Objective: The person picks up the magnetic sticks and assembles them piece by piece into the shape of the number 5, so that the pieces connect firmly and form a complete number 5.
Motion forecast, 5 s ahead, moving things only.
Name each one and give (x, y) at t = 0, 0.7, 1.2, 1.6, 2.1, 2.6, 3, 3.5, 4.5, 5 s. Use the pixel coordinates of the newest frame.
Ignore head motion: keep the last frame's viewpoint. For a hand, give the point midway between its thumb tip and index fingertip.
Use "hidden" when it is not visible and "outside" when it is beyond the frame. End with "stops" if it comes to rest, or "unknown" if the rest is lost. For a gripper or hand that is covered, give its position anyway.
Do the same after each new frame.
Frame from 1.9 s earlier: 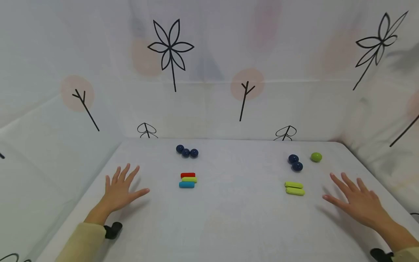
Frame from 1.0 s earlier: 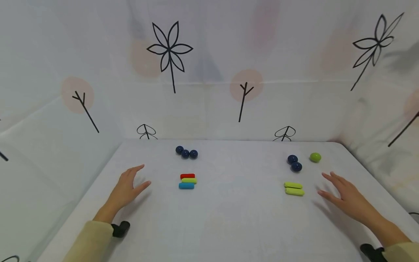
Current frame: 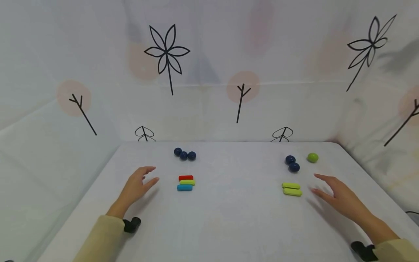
red magnetic stick: (186, 178) (186, 178) (186, 178) (186, 178) (186, 178) (186, 178) (186, 178) (186, 178) (194, 177) (204, 178)
left hand: (161, 175) (167, 174) (174, 174) (179, 174) (182, 174) (185, 176) (188, 176) (189, 178) (197, 176) (206, 178)
right hand: (320, 184) (311, 183) (306, 182) (300, 182) (295, 182) (291, 181) (289, 181) (286, 181) (282, 181) (280, 181)

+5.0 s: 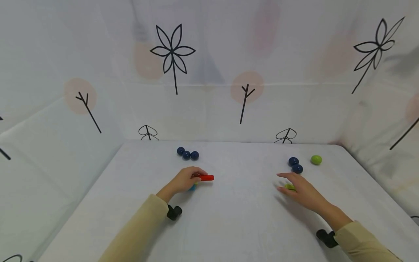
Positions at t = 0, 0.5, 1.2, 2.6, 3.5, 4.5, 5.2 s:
red magnetic stick: (207, 178) (215, 178) (226, 181) (232, 188) stops
left hand: (209, 178) (218, 179) (228, 182) (234, 187) stops
right hand: (284, 183) (283, 183) (279, 182) (280, 182) (286, 179) (296, 177) (302, 172)

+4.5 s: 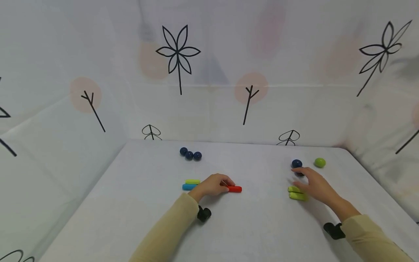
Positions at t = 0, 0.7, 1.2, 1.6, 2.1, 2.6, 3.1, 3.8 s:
dark blue magnetic ball: (300, 173) (300, 173) (300, 172) (299, 171) (299, 174) (293, 175) (283, 178) (270, 183)
right hand: (299, 179) (306, 175) (307, 173) (304, 173) (304, 175) (299, 178) (289, 180) (276, 185)

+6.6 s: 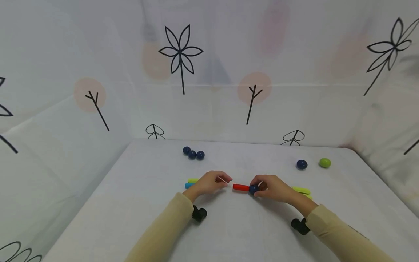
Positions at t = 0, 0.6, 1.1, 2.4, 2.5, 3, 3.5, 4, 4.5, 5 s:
dark blue magnetic ball: (192, 154) (192, 154) (192, 154) (192, 154) (192, 154) (192, 157) (189, 162) (194, 163) (205, 170) (214, 175)
left hand: (235, 184) (220, 177) (209, 167) (196, 155) (197, 155) (198, 156) (197, 161) (202, 163) (212, 170) (221, 176)

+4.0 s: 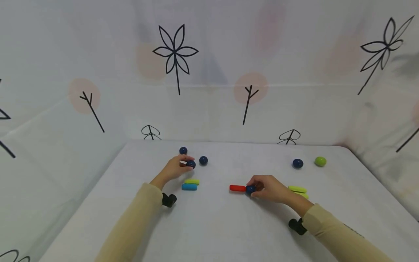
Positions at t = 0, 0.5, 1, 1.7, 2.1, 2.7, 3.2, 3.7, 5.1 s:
dark blue magnetic ball: (191, 164) (202, 171) (211, 177) (220, 185) (224, 187) stops
left hand: (199, 165) (209, 171) (218, 177) (227, 186) (231, 188) (231, 188) (220, 182) (210, 178) (198, 180)

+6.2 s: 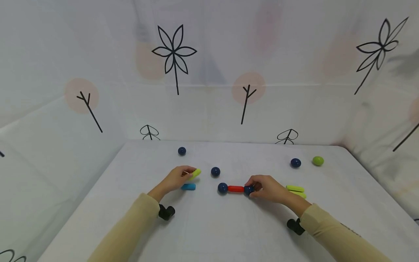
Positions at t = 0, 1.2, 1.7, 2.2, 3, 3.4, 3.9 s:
lime green magnetic stick: (194, 175) (210, 192) (217, 200) (221, 201) stops
left hand: (200, 173) (215, 191) (223, 198) (227, 199) (229, 191) stops
right hand: (254, 193) (254, 192) (254, 192) (254, 192) (254, 192) (255, 191) (263, 186)

